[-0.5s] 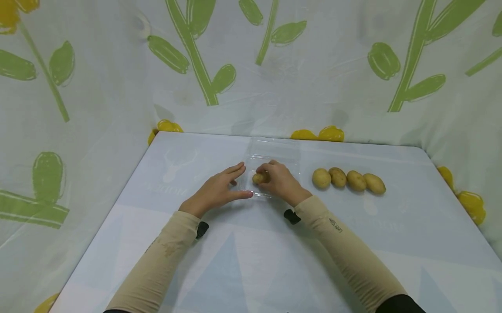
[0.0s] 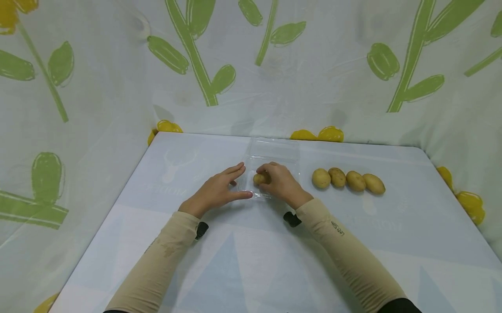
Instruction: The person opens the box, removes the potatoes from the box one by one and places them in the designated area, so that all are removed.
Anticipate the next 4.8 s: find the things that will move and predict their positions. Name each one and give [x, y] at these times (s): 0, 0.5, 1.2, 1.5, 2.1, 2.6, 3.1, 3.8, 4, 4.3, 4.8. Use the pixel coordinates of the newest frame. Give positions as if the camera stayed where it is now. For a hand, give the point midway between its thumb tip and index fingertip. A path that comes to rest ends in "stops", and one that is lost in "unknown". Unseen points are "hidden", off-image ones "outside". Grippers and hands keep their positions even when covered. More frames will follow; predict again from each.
small yellow potato: [261, 179] [262, 175] [274, 163] [287, 160] [323, 163] [357, 167] [388, 170] [395, 176] [393, 179] [391, 181] hidden
right hand: [257, 180] [257, 177] [269, 165] [283, 163] [320, 166] [355, 169] [386, 170] [395, 176] [393, 178] [391, 179] unknown

